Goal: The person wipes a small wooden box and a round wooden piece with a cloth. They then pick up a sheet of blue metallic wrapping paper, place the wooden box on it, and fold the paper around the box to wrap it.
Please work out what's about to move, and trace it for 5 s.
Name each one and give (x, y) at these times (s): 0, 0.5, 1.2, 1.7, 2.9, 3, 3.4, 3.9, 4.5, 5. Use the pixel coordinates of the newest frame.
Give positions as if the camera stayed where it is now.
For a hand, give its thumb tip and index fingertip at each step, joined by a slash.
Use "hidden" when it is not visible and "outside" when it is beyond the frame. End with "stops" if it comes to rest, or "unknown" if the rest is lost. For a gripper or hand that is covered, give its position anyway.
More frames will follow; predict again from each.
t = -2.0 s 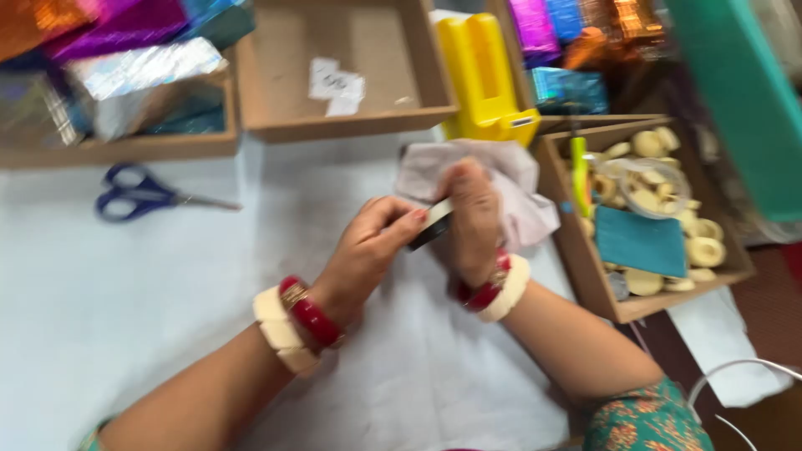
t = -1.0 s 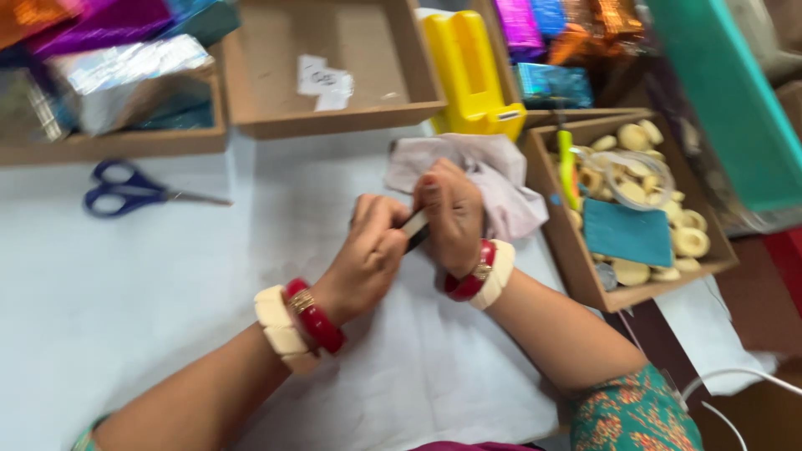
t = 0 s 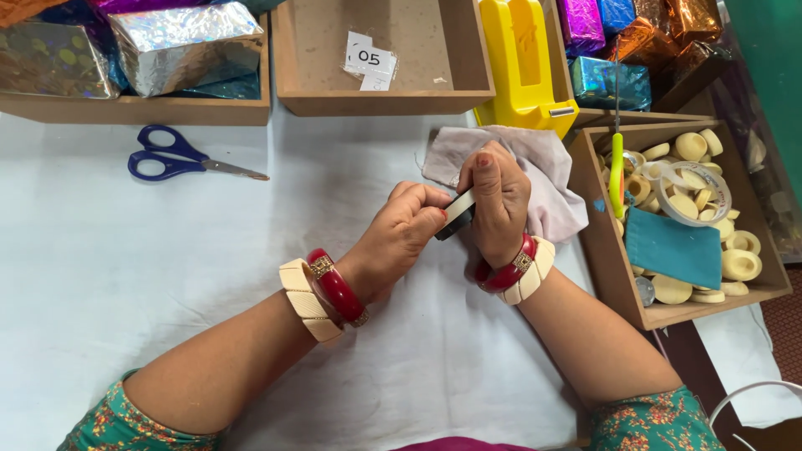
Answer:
tape roll with black hub: (457, 213) (457, 217) (461, 209) (472, 203) (460, 212) (460, 212) (455, 212) (452, 219) (457, 221) (449, 223)
left hand: (440, 211)/(455, 210) (436, 222)/(449, 212) (448, 217)/(455, 212) (455, 218)/(472, 201) (447, 219)/(445, 213) (447, 220)/(445, 213) (443, 211)/(438, 215) (447, 213)/(458, 204) (444, 210)/(437, 216) (442, 203)/(446, 203)
right hand: (486, 156)/(468, 187) (478, 163)/(462, 193) (487, 152)/(469, 185) (504, 138)/(478, 176) (492, 151)/(464, 187) (490, 151)/(462, 187) (485, 153)/(460, 191) (478, 146)/(456, 189) stops

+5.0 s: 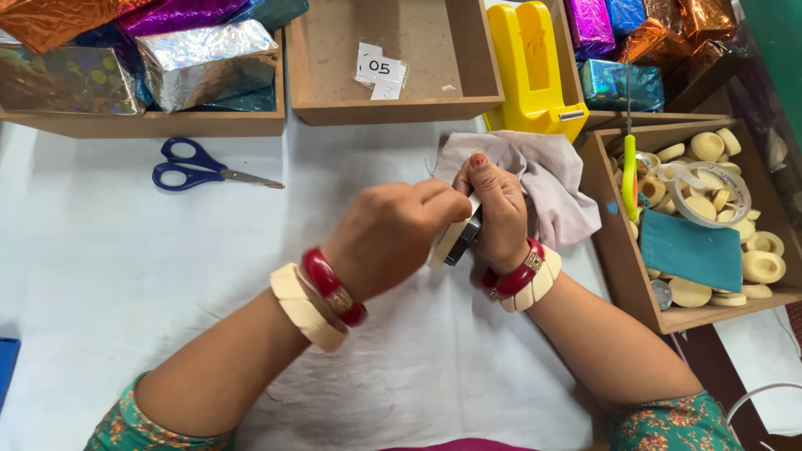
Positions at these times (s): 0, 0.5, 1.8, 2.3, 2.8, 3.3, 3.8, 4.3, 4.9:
tape roll with black hub: (457, 234) (460, 229) (455, 235) (460, 238) (453, 241) (473, 210) (476, 174) (469, 186) (481, 186)
left hand: (449, 215)/(453, 215) (441, 222)/(429, 227) (449, 199)/(451, 204) (447, 205)/(439, 218) (456, 199)/(456, 204) (470, 228)/(473, 198) (457, 193)/(457, 150) (450, 184)/(467, 169) (465, 215)/(477, 159)
right hand: (485, 158)/(465, 197) (479, 159)/(459, 199) (482, 157)/(465, 192) (478, 157)/(462, 193) (480, 163)/(458, 195) (543, 172)/(498, 188) (540, 154)/(505, 148) (511, 160)/(494, 114) (503, 165)/(478, 135)

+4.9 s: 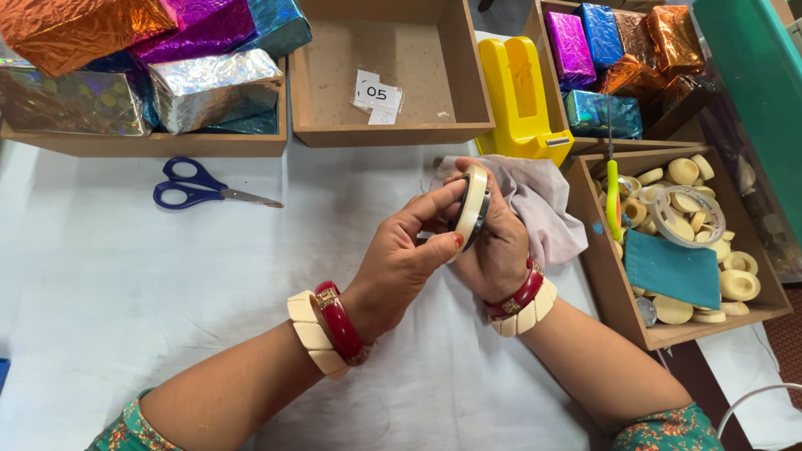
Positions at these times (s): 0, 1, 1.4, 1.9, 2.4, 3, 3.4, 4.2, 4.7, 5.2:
tape roll with black hub: (470, 210) (457, 211) (457, 205) (444, 204) (462, 183) (608, 51) (589, 24) (575, 15) outside (554, 38)
left hand: (456, 237)/(466, 185) (445, 221)/(461, 185) (443, 225)/(440, 172) (426, 204)/(440, 189) (427, 185)/(418, 196) (570, 168)/(565, 167) (600, 131)/(594, 134) (587, 124)/(583, 128) (587, 100)/(580, 104) (572, 130)/(571, 131)
right hand: (489, 191)/(465, 163) (486, 193)/(464, 166) (495, 183)/(469, 160) (485, 181)/(462, 163) (517, 168)/(491, 156) (637, 17)/outside outside outside outside (577, 88)/(567, 91)

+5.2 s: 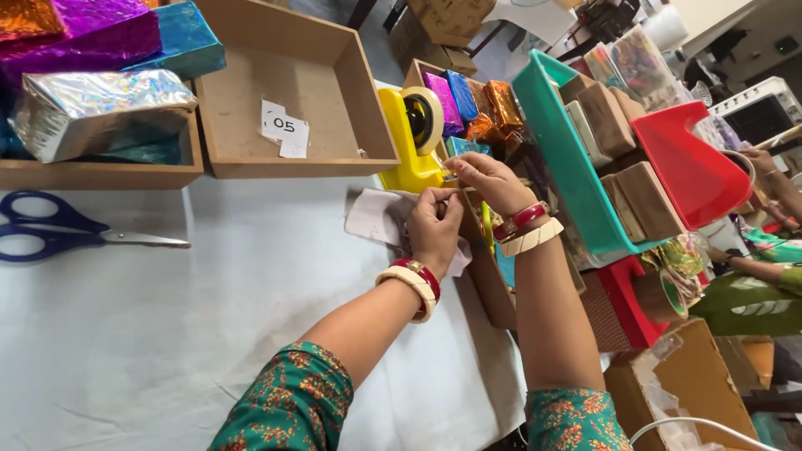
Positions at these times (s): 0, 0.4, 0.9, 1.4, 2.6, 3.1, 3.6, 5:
left hand: (458, 196)/(456, 197) (451, 197)/(453, 200) (444, 200)/(446, 205) (435, 194)/(437, 200) (506, 424)/(498, 411) (308, 215)/(311, 228) (307, 208)/(310, 223) unknown
right hand: (459, 164)/(449, 165) (450, 183)/(447, 197) (447, 187)/(448, 193) (479, 225)/(489, 212) (484, 357)/(500, 345) unknown

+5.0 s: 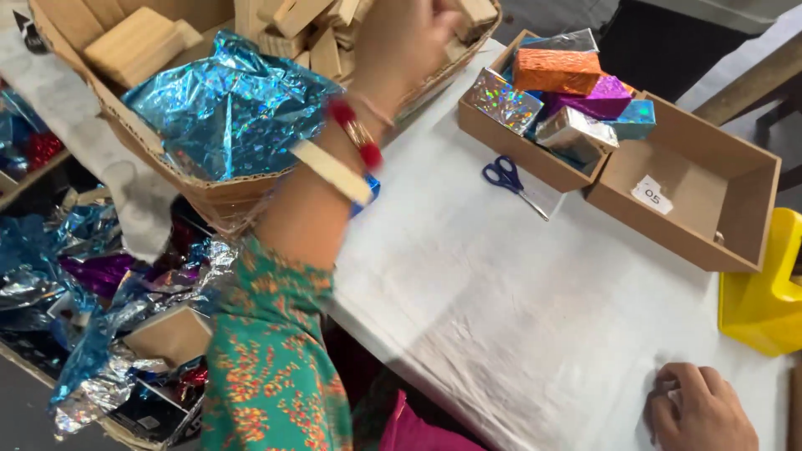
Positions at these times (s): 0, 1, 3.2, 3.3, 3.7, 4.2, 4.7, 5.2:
pale pink cloth: hidden outside outside outside outside (652, 291) (703, 312) (634, 306)
small wooden box with swivel lid: hidden (656, 170) (590, 303) (584, 298) (587, 301) (539, 347) (562, 337) (555, 335)
left hand: (458, 23)/(443, 17) (600, 202)/(614, 176) unknown
right hand: (667, 399)/(668, 374) (656, 373)/(661, 358) (591, 352)/(591, 281) (589, 357)/(588, 276) (636, 376)/(670, 324) (603, 323)/(621, 282) (660, 304)/(679, 281) (629, 322)/(622, 284)

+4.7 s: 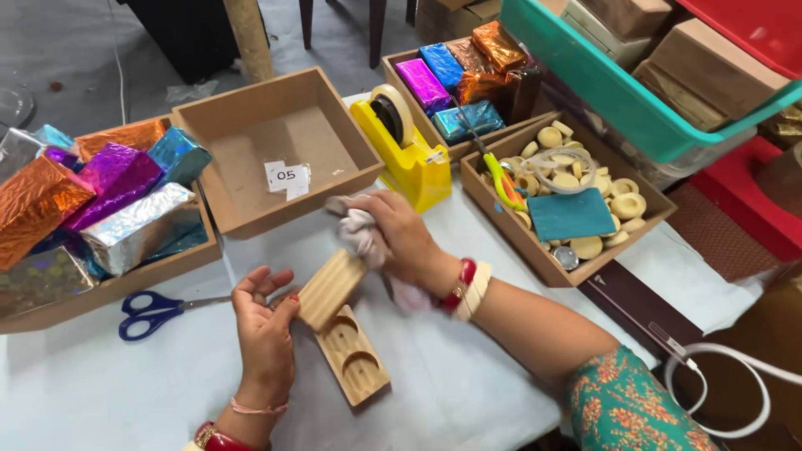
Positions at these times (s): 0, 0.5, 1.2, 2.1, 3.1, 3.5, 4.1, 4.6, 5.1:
pale pink cloth: (366, 241) (335, 279) (351, 242) (327, 343) (301, 295) (381, 322) (321, 300) (381, 290) (370, 346)
small wooden box with swivel lid: (341, 332) (333, 342) (320, 333) (311, 287) (293, 297) (335, 238) (287, 284) (288, 279) (330, 299)
left hand: (293, 297)/(262, 270) (290, 296)/(253, 270) (274, 292)/(256, 274) (288, 293)/(277, 255) (266, 294)/(295, 268) (328, 311)/(306, 272) (245, 269)/(289, 256) (275, 287)/(283, 264) (332, 337)/(318, 285)
right hand: (354, 245)/(343, 220) (357, 274)/(323, 255) (368, 243)/(342, 220) (335, 332)/(311, 314) (319, 320)/(298, 304) (364, 274)/(344, 262) (357, 307)/(329, 296) (338, 338)/(314, 320) (340, 303)/(321, 317)

